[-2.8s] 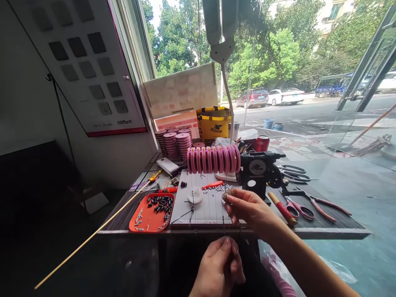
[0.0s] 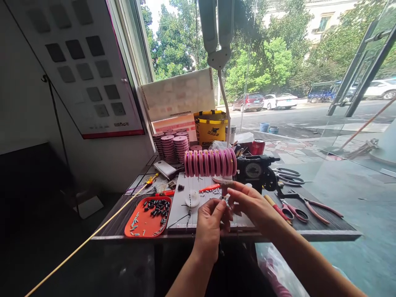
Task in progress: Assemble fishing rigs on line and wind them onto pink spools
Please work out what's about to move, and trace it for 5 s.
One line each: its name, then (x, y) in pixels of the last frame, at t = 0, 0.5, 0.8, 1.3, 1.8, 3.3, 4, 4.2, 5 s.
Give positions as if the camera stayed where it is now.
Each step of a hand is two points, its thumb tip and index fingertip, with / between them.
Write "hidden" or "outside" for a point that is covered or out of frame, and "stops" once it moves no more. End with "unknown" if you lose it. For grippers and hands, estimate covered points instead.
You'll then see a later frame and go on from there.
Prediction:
fishing line rig with black beads: (224, 203) (223, 210) (223, 213) (222, 217) (222, 220) (221, 223) stops
left hand: (226, 199)/(227, 210) (225, 212)/(230, 224) (223, 215)/(228, 228) (222, 220)/(226, 239) (223, 225)/(223, 241) (222, 235)/(217, 239) (221, 235)/(219, 247) (221, 236)/(221, 243) (219, 241)/(219, 249)
right hand: (227, 190)/(223, 190) (221, 191)/(221, 193) (221, 194)/(222, 196) (220, 194)/(221, 194) (220, 193)/(221, 196) (221, 193)/(221, 194) (221, 192)/(221, 194) (221, 192)/(220, 192) (220, 192)/(216, 187)

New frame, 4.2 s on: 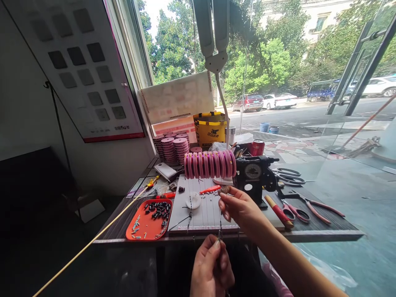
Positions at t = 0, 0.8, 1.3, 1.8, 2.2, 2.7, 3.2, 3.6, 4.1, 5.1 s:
fishing line rig with black beads: (220, 226) (220, 228) (221, 229) (221, 229) (221, 223) (223, 210) (224, 209) (224, 215) (225, 215) (222, 203)
small crumpled grayish wad: (225, 190) (224, 191) (225, 190) (224, 191) (225, 200) (224, 198) (225, 200) (226, 201) (228, 205) hidden
left hand: (221, 238)/(222, 246) (219, 243)/(220, 252) (222, 247)/(224, 255) (224, 246)/(225, 252) (227, 245)/(229, 232) (228, 210)/(232, 209) (225, 213)/(226, 215) (226, 225)/(227, 229) (230, 225)/(228, 231) (230, 219)/(231, 218)
right hand: (220, 194)/(220, 195) (219, 194)/(216, 189) (221, 194)/(220, 194) (221, 195)/(219, 196) (223, 204)/(228, 210) (221, 204)/(229, 210) (221, 205)/(228, 213) (223, 207)/(230, 214) (225, 211)/(227, 217) (232, 195)/(225, 187)

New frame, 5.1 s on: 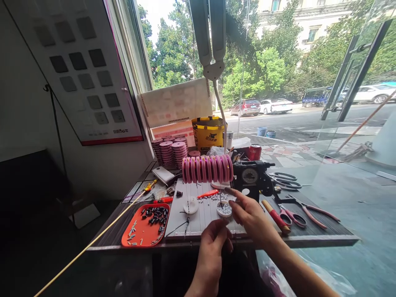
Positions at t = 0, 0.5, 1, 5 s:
fishing line rig with black beads: (221, 208) (221, 209) (226, 213) (224, 233)
left hand: (229, 225)/(230, 223) (230, 228)/(223, 215) (228, 233)/(220, 215) (212, 231)/(219, 238)
right hand: (230, 200)/(224, 191) (219, 195)/(215, 186) (227, 196)/(224, 199) unknown

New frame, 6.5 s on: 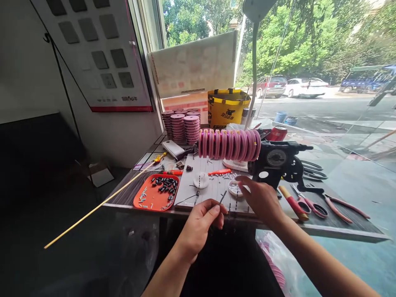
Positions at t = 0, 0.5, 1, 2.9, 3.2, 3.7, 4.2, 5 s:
fishing line rig with black beads: (236, 205) (235, 205) (235, 204) (235, 208) (237, 203) (237, 204) (242, 226) (236, 226)
left hand: (222, 206)/(228, 213) (223, 205)/(230, 213) (224, 206)/(230, 213) (225, 207)/(233, 215) (231, 210)/(238, 218) (233, 210)/(242, 219) (241, 241)/(243, 259) (223, 263)/(230, 283)
right hand: (242, 186)/(236, 181) (247, 188)/(242, 184) (244, 188)/(243, 191) unknown

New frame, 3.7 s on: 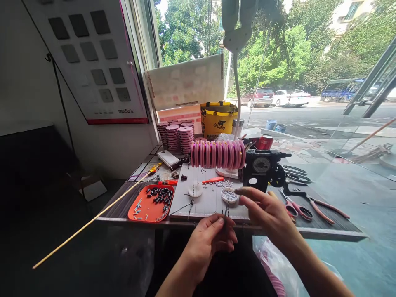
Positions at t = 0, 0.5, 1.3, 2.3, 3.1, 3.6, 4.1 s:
fishing line rig with black beads: (228, 211) (232, 232) (228, 233) (230, 230) (236, 214) (228, 219) (225, 233)
small crumpled grayish wad: (238, 192) (235, 196) (233, 197) (235, 195) (235, 197) (231, 198) (233, 199)
left hand: (224, 218)/(233, 226) (232, 247)/(235, 266) (217, 272)/(224, 293) outside/(235, 293) (238, 210)/(237, 206) (230, 223)/(229, 220) (225, 252)/(224, 263)
right hand: (238, 197)/(233, 197) (232, 197)/(233, 205) (231, 198)/(233, 204) (233, 196)/(234, 202) (231, 202)/(230, 202) (229, 203)/(231, 214) (230, 202)/(230, 207)

